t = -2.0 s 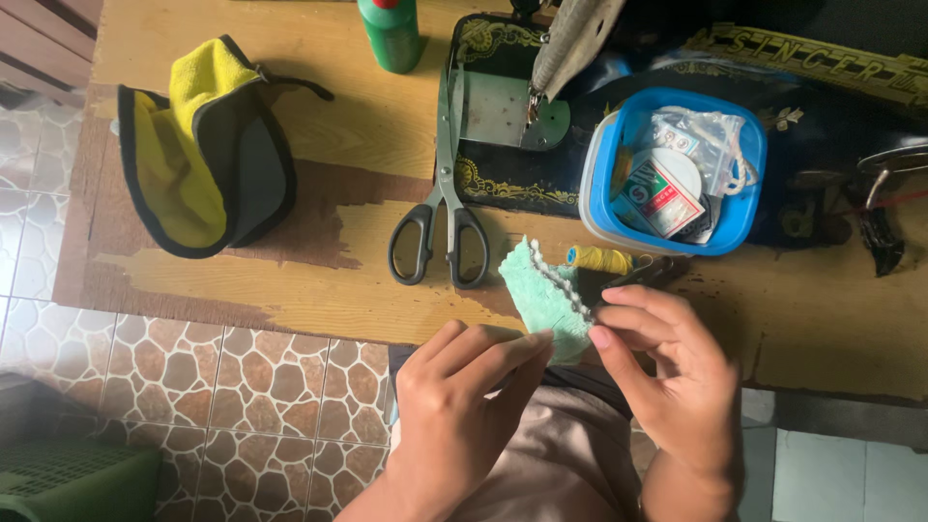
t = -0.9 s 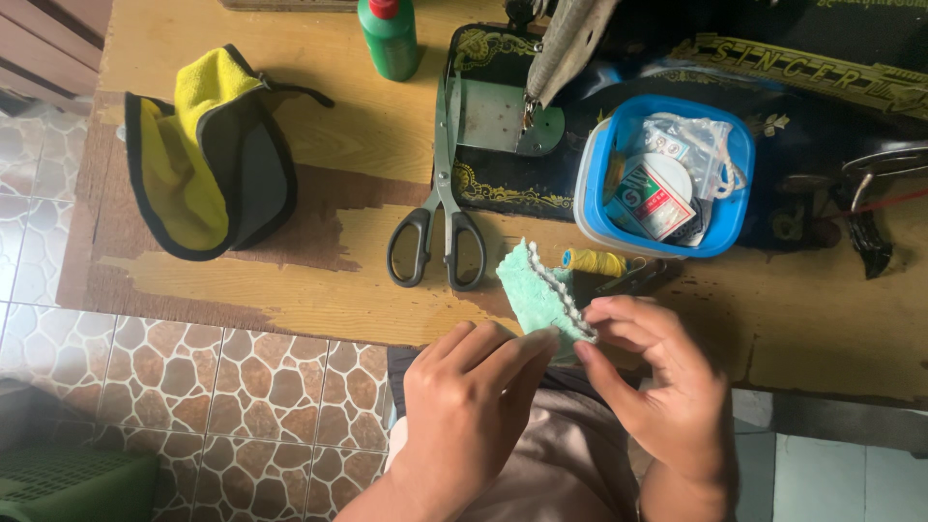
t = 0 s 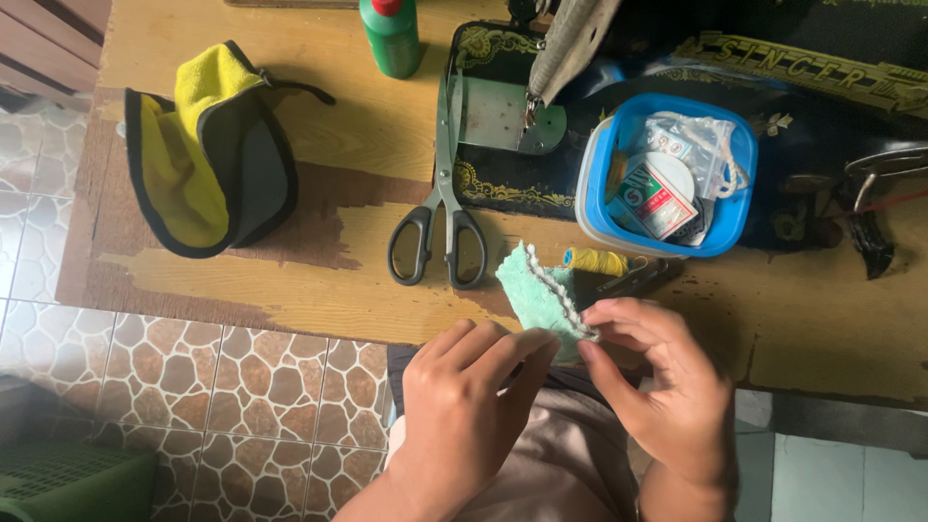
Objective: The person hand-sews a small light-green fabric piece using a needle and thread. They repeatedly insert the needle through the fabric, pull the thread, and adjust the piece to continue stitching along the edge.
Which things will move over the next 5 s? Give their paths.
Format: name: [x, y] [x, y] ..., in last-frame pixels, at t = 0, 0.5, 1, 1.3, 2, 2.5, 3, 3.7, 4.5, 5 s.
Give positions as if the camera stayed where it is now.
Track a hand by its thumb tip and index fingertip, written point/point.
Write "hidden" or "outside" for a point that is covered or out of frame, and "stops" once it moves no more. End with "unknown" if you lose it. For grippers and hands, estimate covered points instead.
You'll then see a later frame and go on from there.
light-green fabric piece: [544, 300] [540, 301] [545, 302] [542, 303] [543, 307] [544, 304] [543, 305] [542, 306] [534, 294] [520, 300]
left hand: [546, 356]/[542, 344] [545, 358]/[541, 344] [551, 361]/[548, 347] [555, 365]/[555, 349] [557, 374]/[555, 355] [556, 384]/[568, 350] [548, 373]/[547, 357] [546, 367]/[544, 354] [531, 356]/[509, 335] [520, 357]/[505, 340]
right hand: [588, 351]/[614, 302] [583, 361]/[611, 312] [580, 363]/[613, 306] [590, 355]/[617, 311] [595, 366]/[632, 344] [595, 347]/[628, 337] [583, 346]/[613, 340] [583, 357]/[591, 332] [554, 348]/[566, 337] [548, 345]/[554, 320]

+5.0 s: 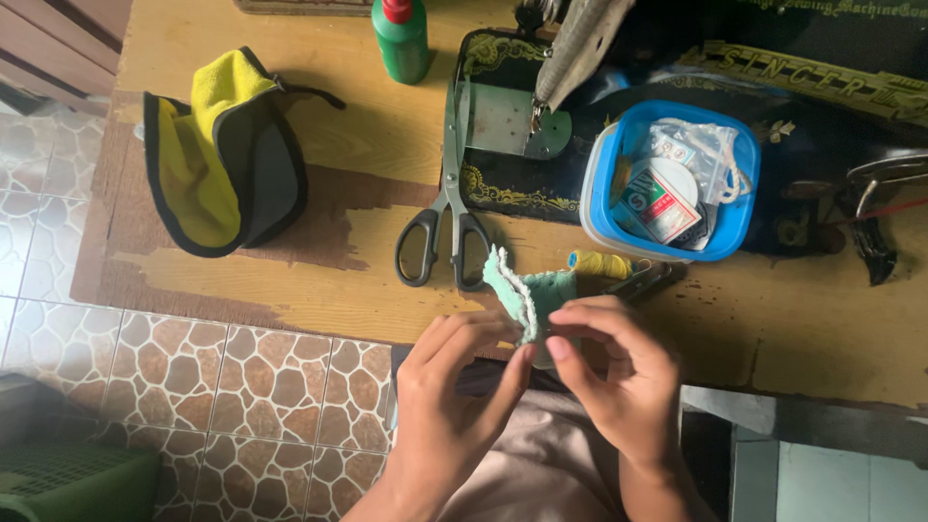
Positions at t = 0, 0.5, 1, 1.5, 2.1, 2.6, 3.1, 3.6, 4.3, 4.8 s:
light-green fabric piece: [528, 299] [530, 302] [537, 313] [528, 317] [514, 318] [508, 316] [505, 315] [506, 309] [499, 288] [493, 299]
left hand: [527, 355]/[513, 337] [526, 353]/[510, 328] [510, 339]/[498, 326] [479, 327]/[466, 308] [461, 326]/[444, 314] [443, 314]/[429, 309] [438, 309]/[423, 306] [437, 306]/[431, 292] [442, 322]/[439, 308] [448, 324]/[441, 312]
right hand: [554, 345]/[561, 320] [564, 335]/[567, 325] [688, 326]/[684, 311] [669, 349]/[654, 336] [844, 339]/[841, 344] [828, 291]/[849, 284] [888, 278]/[899, 272] [732, 328]/[748, 312] [494, 322]/[496, 309] [511, 309]/[510, 299]

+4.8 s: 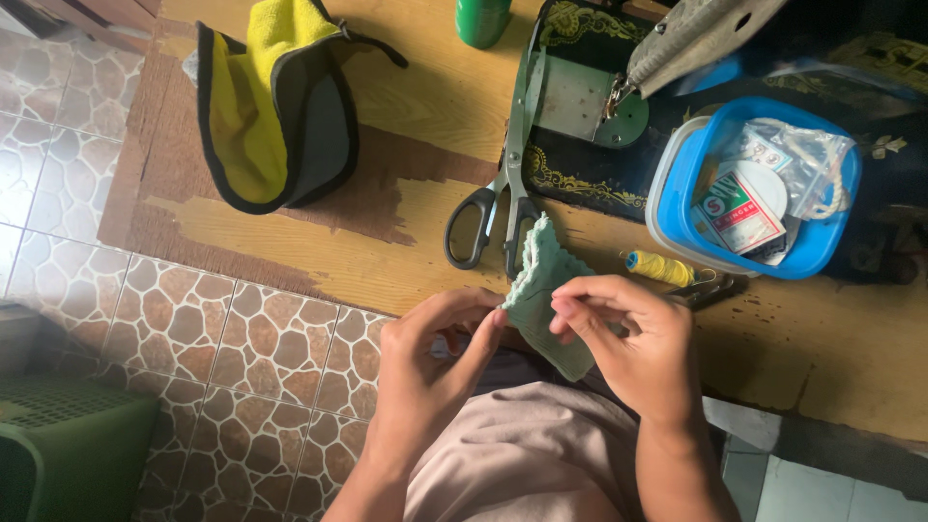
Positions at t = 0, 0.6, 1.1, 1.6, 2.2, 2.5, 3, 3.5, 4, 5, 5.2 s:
left hand: [499, 316]/[492, 301] [498, 317]/[493, 300] [500, 315]/[493, 300] [486, 316]/[481, 297] [485, 312]/[478, 295] [485, 314]/[478, 297] [485, 314]/[478, 297] [484, 313]/[479, 297] [538, 358]/[518, 310] [539, 356]/[531, 344] [550, 364]/[544, 349]
right hand: [564, 306]/[562, 294] [583, 327]/[576, 303] [608, 306]/[604, 292] [601, 313]/[606, 296] [615, 308]/[620, 292] [612, 310]/[619, 295] [606, 313]/[613, 297] [621, 333]/[629, 323] [593, 345]/[603, 335] [626, 361]/[655, 303] [575, 369]/[591, 337]

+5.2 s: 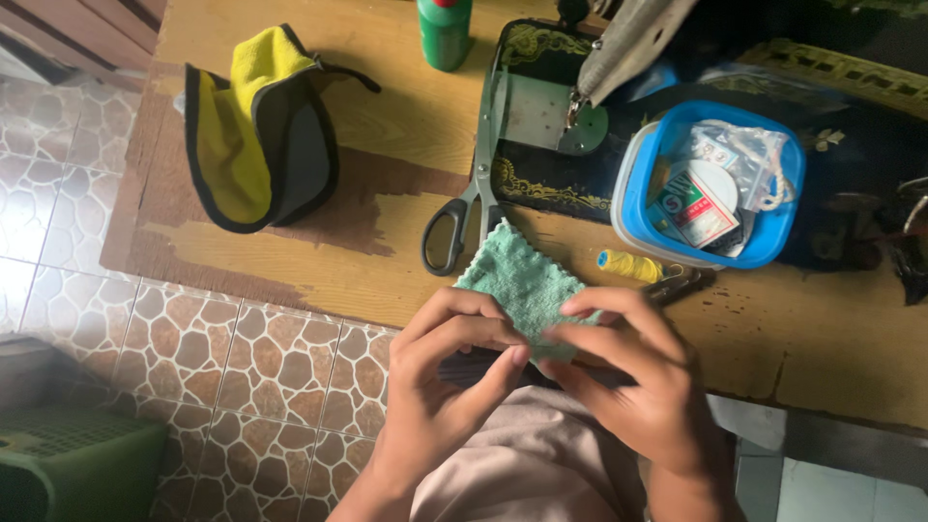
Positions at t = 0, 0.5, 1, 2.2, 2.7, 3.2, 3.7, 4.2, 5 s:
sewing needle with dark thread: hidden [403, 308] hidden hidden [603, 317] [525, 334] [502, 326] stops
left hand: [520, 354]/[513, 339] [413, 314]/[414, 308] [424, 324]/[417, 319] [464, 300]/[443, 278] [469, 313]/[463, 295] [466, 325]/[467, 300] [469, 326]/[468, 305] stops
right hand: [547, 359]/[558, 327] [603, 310]/[612, 297] [599, 314]/[616, 278] [724, 265]/[742, 267] [622, 304]/[641, 304] [553, 332]/[562, 325] [523, 328]/[533, 324] [513, 330]/[523, 324] [508, 334]/[525, 334]

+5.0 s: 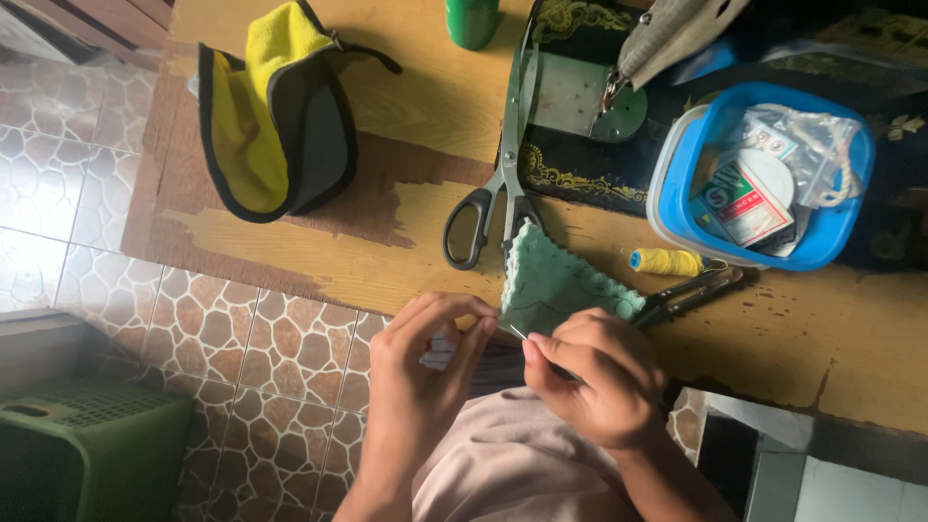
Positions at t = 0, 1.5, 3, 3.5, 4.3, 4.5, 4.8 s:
light-green fabric piece: [561, 284] [578, 295] [571, 310] [571, 295] [607, 276] [596, 278] [592, 277]
sewing needle with dark thread: [519, 334] hidden hidden [539, 321] [405, 314] [361, 318] [422, 313]
left hand: [491, 326]/[482, 311] [534, 355]/[538, 335] [558, 351]/[552, 337] [529, 332]/[530, 326] [394, 312]/[398, 307] [342, 310]/[345, 304] [363, 289]/[365, 280]
right hand: [527, 335]/[544, 337] [554, 353]/[562, 347] [579, 352]/[622, 337] [603, 325]/[626, 312] [652, 271]/[671, 250] [638, 266]/[656, 247] [631, 262]/[648, 245]

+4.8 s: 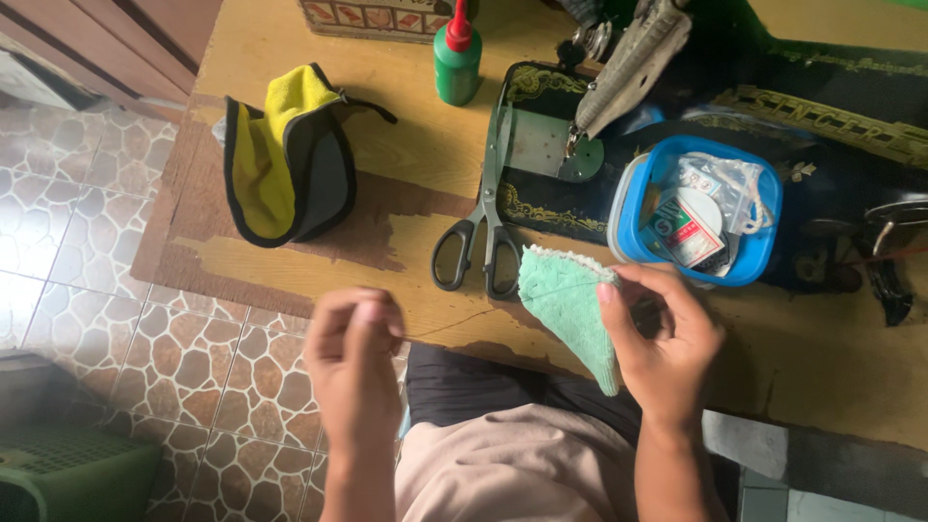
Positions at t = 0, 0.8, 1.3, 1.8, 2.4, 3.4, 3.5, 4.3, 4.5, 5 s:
light-green fabric piece: [571, 304] [568, 309] [574, 307] [582, 300] [584, 298] [588, 290] [594, 286] [595, 284] [598, 274] [616, 273]
sewing needle with dark thread: [427, 324] [565, 315] hidden hidden hidden hidden hidden hidden hidden hidden
left hand: [374, 305]/[376, 298] [564, 326]/[562, 309] [517, 335]/[519, 327] [394, 314]/[392, 304] [342, 295]/[344, 284] [565, 316]/[572, 312] [570, 311]/[575, 307] [561, 299]/[567, 292] [559, 299]/[564, 290] [522, 313]/[521, 301]
right hand: [603, 289]/[617, 275] [591, 323]/[607, 299] [612, 305]/[630, 289] [623, 287]/[641, 275] [631, 288]/[647, 274] [681, 334]/[723, 332] [621, 350]/[644, 345] [585, 335]/[603, 315] [587, 329]/[603, 314] [660, 291]/[676, 283]

